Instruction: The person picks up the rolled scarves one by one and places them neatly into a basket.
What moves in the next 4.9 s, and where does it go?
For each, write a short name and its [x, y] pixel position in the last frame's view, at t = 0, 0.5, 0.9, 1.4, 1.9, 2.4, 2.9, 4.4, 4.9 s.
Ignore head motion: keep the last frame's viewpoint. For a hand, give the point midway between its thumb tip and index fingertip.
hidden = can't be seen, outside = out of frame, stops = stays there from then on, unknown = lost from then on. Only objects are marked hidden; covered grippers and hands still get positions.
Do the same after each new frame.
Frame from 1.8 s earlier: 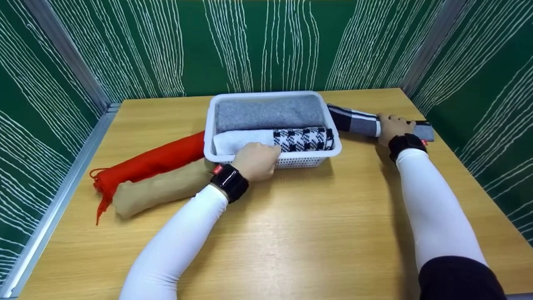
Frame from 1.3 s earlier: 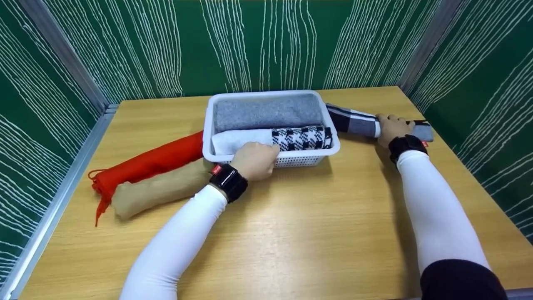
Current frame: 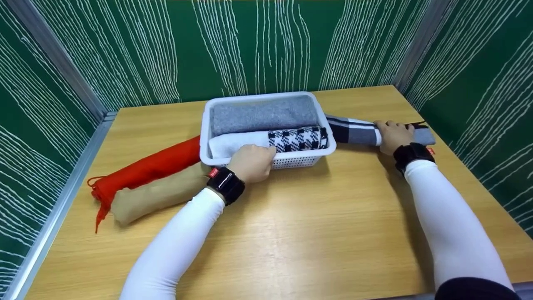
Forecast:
black, gray and white plaid rolled scarf: [375, 133] [376, 136] [378, 139] [381, 143] [383, 146] [384, 150] [384, 152] [384, 160] [385, 162]
left hand: [281, 160] [281, 160] [280, 160] [280, 160] [288, 157] [307, 156] [327, 154] [372, 174] [375, 171]
right hand: [389, 133] [390, 135] [392, 138] [394, 142] [397, 144] [398, 148] [399, 149] [398, 157] [399, 158]

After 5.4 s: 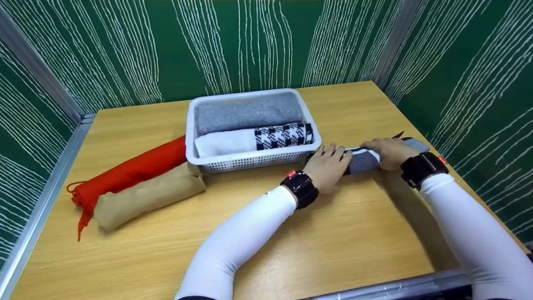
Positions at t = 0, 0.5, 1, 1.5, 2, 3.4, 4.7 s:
black, gray and white plaid rolled scarf: [367, 158] [367, 160] [366, 160] [365, 159] [362, 161] [359, 161] [356, 155]
left hand: [355, 168] [353, 163] [352, 163] [351, 167] [349, 168] [341, 169] [336, 167]
right hand: [381, 154] [381, 154] [384, 155] [391, 153] [391, 153] [390, 152] [384, 145]

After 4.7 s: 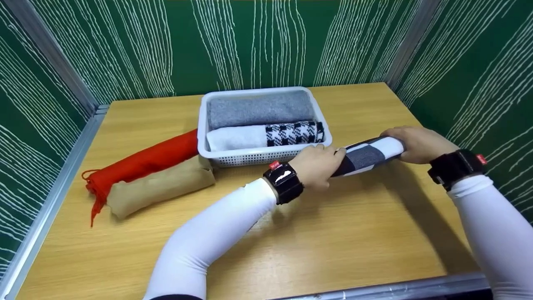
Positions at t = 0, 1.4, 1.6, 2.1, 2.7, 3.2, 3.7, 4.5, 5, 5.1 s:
black, gray and white plaid rolled scarf: [366, 155] [354, 138] [351, 135] [343, 131] [329, 125] [322, 123] [315, 120] [301, 119] [294, 119] [292, 119]
left hand: [346, 166] [331, 143] [330, 139] [325, 134] [306, 128] [299, 125] [291, 122] [280, 121] [276, 122] [274, 121]
right hand: [395, 147] [391, 134] [389, 132] [384, 126] [375, 121] [369, 120] [360, 117] [349, 115] [343, 116] [342, 116]

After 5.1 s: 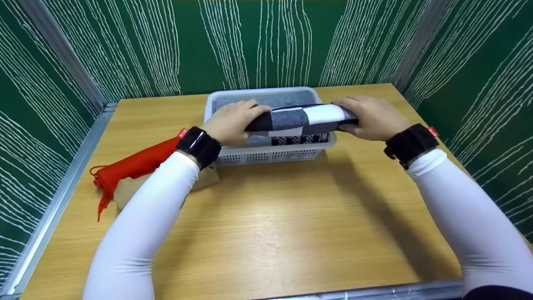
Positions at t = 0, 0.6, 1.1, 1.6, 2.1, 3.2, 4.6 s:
black, gray and white plaid rolled scarf: [297, 119] [290, 118] [285, 113] [277, 110] [270, 110] [265, 116] [268, 111]
left hand: [278, 122] [268, 119] [262, 115] [255, 112] [245, 112] [244, 117] [247, 108]
right hand: [346, 117] [339, 116] [332, 108] [324, 105] [314, 106] [310, 112] [308, 101]

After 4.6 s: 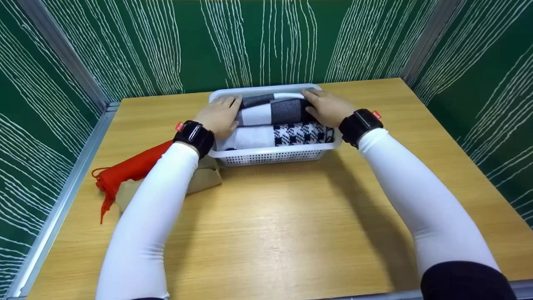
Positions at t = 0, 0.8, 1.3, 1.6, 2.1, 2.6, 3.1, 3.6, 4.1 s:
left hand: [250, 107] [250, 108] [240, 108] [233, 108] [224, 112] [220, 119] [209, 126] [197, 134] [191, 142]
right hand: [314, 98] [312, 98] [314, 97] [311, 95] [301, 97] [294, 101] [285, 109] [274, 115] [266, 123]

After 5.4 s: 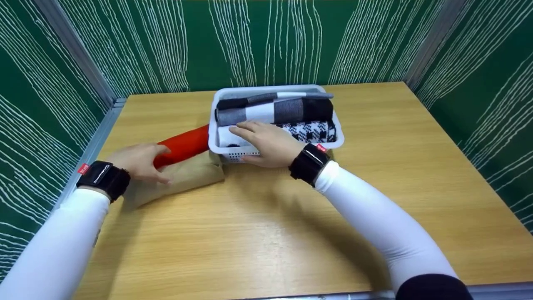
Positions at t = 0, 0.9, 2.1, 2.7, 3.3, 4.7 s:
left hand: [184, 166] [178, 179] [168, 186] stops
right hand: [245, 142] [234, 151] [221, 165] [213, 174] [208, 185] [208, 182]

